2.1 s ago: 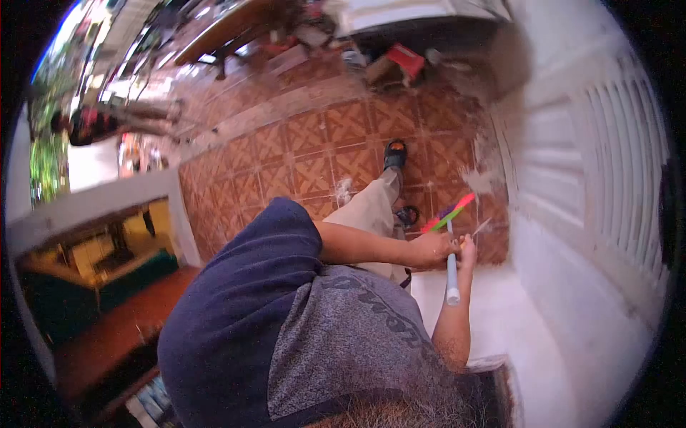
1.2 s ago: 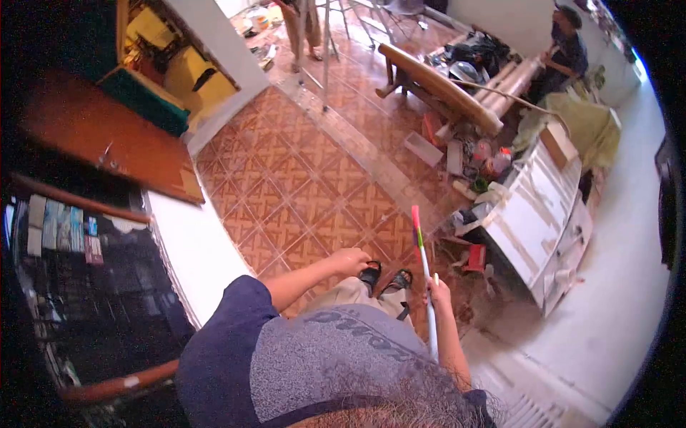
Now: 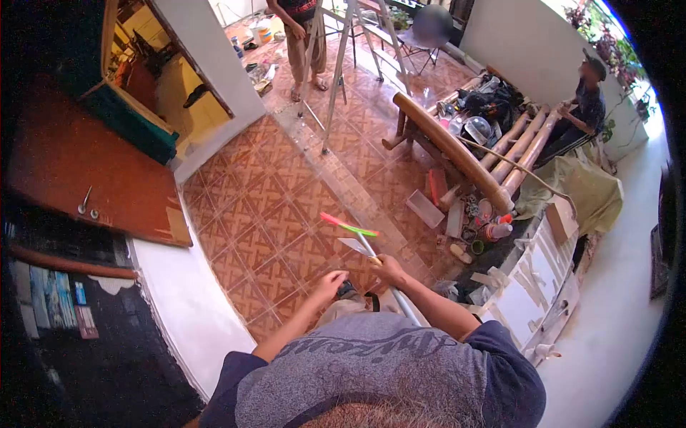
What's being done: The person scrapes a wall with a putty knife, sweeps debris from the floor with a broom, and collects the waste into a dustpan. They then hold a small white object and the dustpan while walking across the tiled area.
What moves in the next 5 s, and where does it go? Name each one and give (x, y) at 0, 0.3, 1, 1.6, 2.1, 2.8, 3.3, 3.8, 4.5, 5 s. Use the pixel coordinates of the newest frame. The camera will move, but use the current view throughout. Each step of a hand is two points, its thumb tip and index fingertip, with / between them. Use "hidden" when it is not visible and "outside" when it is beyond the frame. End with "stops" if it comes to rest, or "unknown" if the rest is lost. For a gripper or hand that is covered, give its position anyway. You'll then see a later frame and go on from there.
broom with red and green head: (367, 246) (349, 220) (378, 195) (264, 170) (227, 208) (255, 129) (207, 215) (242, 134) (170, 164) (160, 153)
metal putty knife: (357, 247) (334, 218) (252, 253) (217, 262) (201, 261) (192, 262) (197, 277) (172, 243) (158, 187) (152, 186)
left hand: (344, 274)/(348, 273) (358, 223)/(364, 231) (258, 257)/(265, 262) (221, 266)/(232, 273) (208, 262)/(218, 266) (200, 266)/(205, 269) (202, 281)/(209, 282) (175, 245)/(181, 250) (158, 191)/(161, 196) (150, 189)/(153, 194)
right hand: (371, 267)/(374, 263) (353, 235)/(357, 224) (391, 211)/(393, 214) (297, 186)/(299, 188) (261, 193)/(265, 195) (265, 133)/(267, 136) (233, 203)/(234, 206) (253, 149)/(253, 148) (179, 167)/(181, 168) (169, 155)/(170, 156)

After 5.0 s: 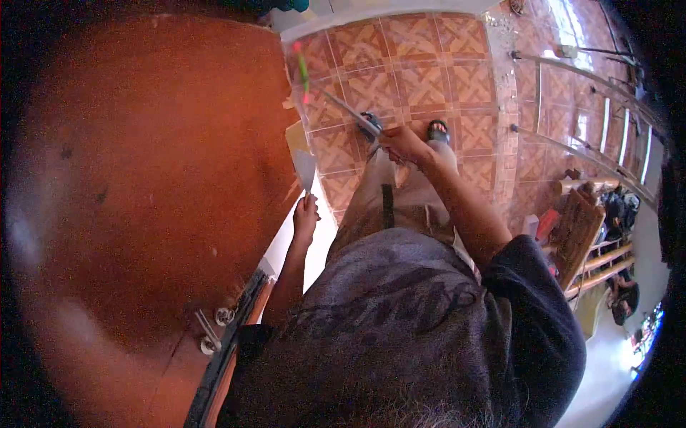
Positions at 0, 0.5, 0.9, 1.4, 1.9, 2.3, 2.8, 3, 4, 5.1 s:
broom with red and green head: (334, 101) (351, 83) (384, 54) (532, 79) (422, 77) (546, 81) (372, 114) (378, 79) (523, 120) (532, 197)
metal putty knife: (305, 171) (304, 146) (310, 134) (320, 127) (334, 125) (333, 140) (323, 143) (309, 152) (298, 131) (423, 42)
left hand: (311, 195)/(316, 201) (311, 172)/(314, 177) (315, 161)/(317, 166) (323, 153)/(323, 158) (338, 152)/(336, 154) (340, 166)/(337, 168) (328, 168)/(328, 173) (314, 179)/(316, 184) (298, 152)/(302, 158) (411, 61)/(403, 67)
right hand: (377, 138)/(379, 140) (378, 122)/(375, 127) (418, 105)/(418, 99) (528, 132)/(526, 138) (449, 122)/(448, 118) (537, 120)/(534, 123) (419, 152)/(421, 150) (405, 124)/(407, 122) (509, 165)/(509, 161) (500, 262)/(501, 257)

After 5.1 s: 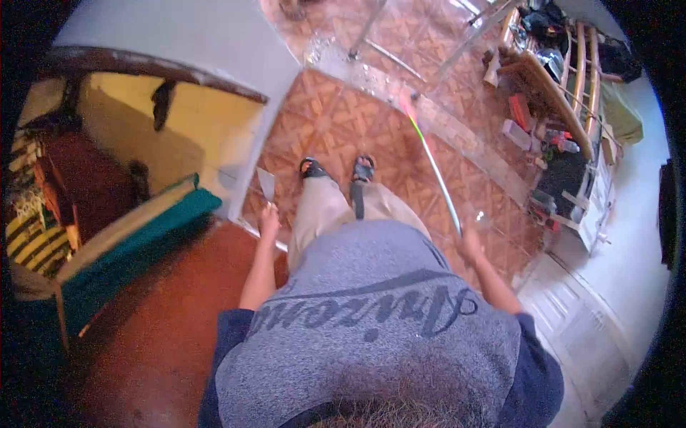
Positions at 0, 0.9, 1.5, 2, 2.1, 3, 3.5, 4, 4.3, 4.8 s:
broom with red and green head: (433, 166) (450, 201) (450, 195) (478, 178) (478, 175) (445, 113) (446, 97) (444, 91) (443, 87) (446, 97)
metal putty knife: (267, 185) (288, 98) (375, 81) (381, 66) (366, 59) (315, 11) (314, 14) (310, 12) (307, 21) (300, 34)
left hand: (274, 204)/(275, 209) (277, 112)/(272, 121) (360, 94)/(348, 92) (373, 78)/(363, 77) (359, 72)/(351, 72) (306, 20)/(298, 27) (305, 26)/(300, 32) (303, 24)/(301, 27) (302, 31)/(296, 37) (297, 44)/(291, 52)
right hand: (458, 236)/(458, 229) (418, 248)/(418, 244) (435, 221)/(432, 222) (464, 222)/(462, 223) (465, 219)/(462, 221) (438, 172)/(436, 174) (444, 149)/(444, 153) (463, 47)/(464, 51) (466, 54)/(467, 59) (462, 70)/(462, 76)

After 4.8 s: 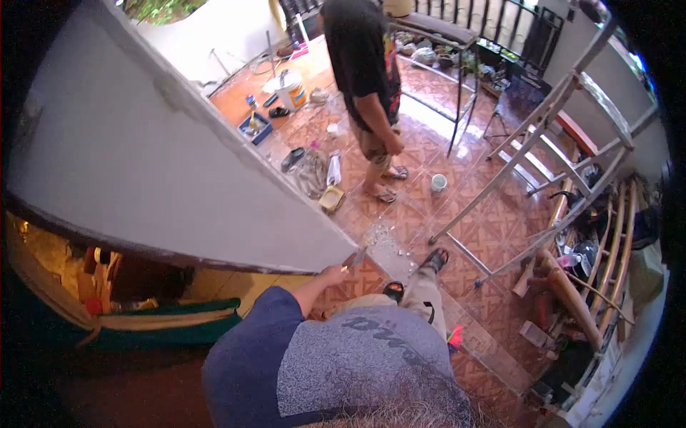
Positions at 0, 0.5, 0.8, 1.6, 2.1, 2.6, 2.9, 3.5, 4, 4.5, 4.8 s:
broom with red and green head: (454, 340) (465, 396) outside outside outside outside outside outside hidden outside outside
metal putty knife: (355, 259) (379, 268) (420, 286) (465, 298) (513, 362) (520, 374) (539, 372) (552, 422) (560, 415) outside outside
left hand: (349, 271)/(343, 272) (372, 279)/(364, 278) (407, 297)/(399, 299) (454, 302)/(446, 301) (505, 362)/(499, 362) (516, 375)/(516, 366) (535, 377)/(529, 371) (550, 425)/(549, 418) (554, 422)/(552, 420) outside outside
right hand: (478, 318)/(477, 320) (482, 367)/(478, 368) (445, 426)/(441, 426) outside outside outside outside outside unknown

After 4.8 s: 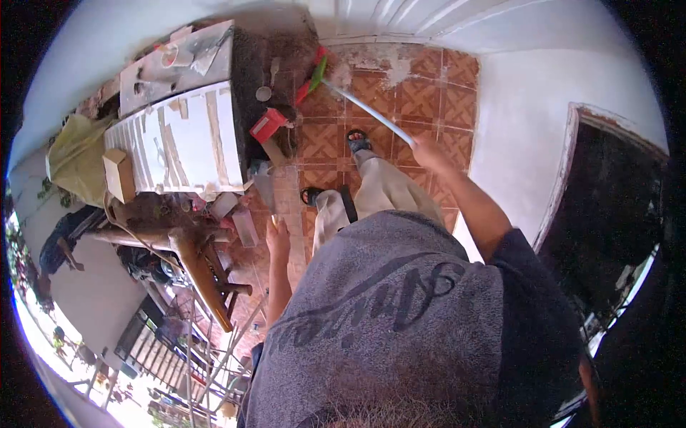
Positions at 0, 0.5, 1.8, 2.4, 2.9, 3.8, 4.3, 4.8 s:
broom with red and green head: (360, 105) (408, 113) (469, 103) (432, 114) (444, 120) (459, 120) (484, 125) (476, 136)
metal putty knife: (266, 195) (219, 92) outside (266, 59) (280, 65) (292, 105) (301, 103) (323, 94)
left hand: (282, 219)/(280, 222) (250, 119)/(255, 129) (280, 31)/(283, 36) (298, 94)/(300, 102) (310, 104)/(311, 110) (320, 137)/(320, 145) (323, 142)/(322, 149) (335, 136)/(332, 142)
right hand: (412, 144)/(414, 146) (441, 183)/(439, 185) (460, 157)/(456, 161) (442, 174)/(438, 178) (438, 162)/(437, 168) (455, 179)/(451, 181) (479, 162)/(473, 166) (465, 176)/(460, 178)

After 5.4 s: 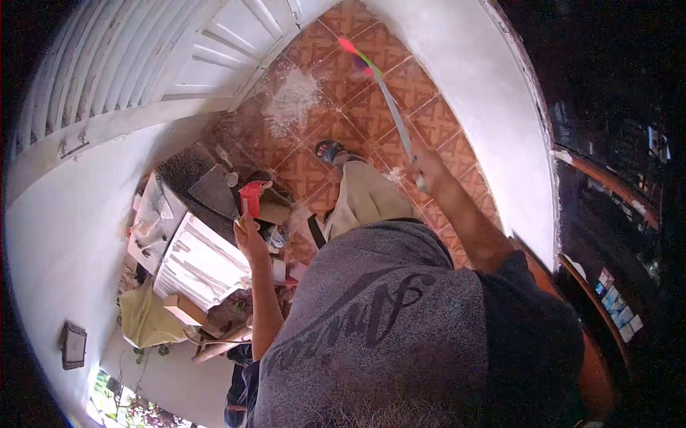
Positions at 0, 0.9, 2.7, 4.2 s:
broom with red and green head: (390, 105) (382, 59) (426, 133) (442, 171)
metal putty knife: (217, 194) (220, 203) (256, 164) (271, 196)
left hand: (246, 214)/(252, 219) (248, 221)/(256, 225) (273, 193)/(273, 194) (271, 224)/(269, 225)
right hand: (406, 150)/(405, 151) (401, 102)/(401, 107) (429, 203)/(427, 205) (413, 197)/(411, 198)

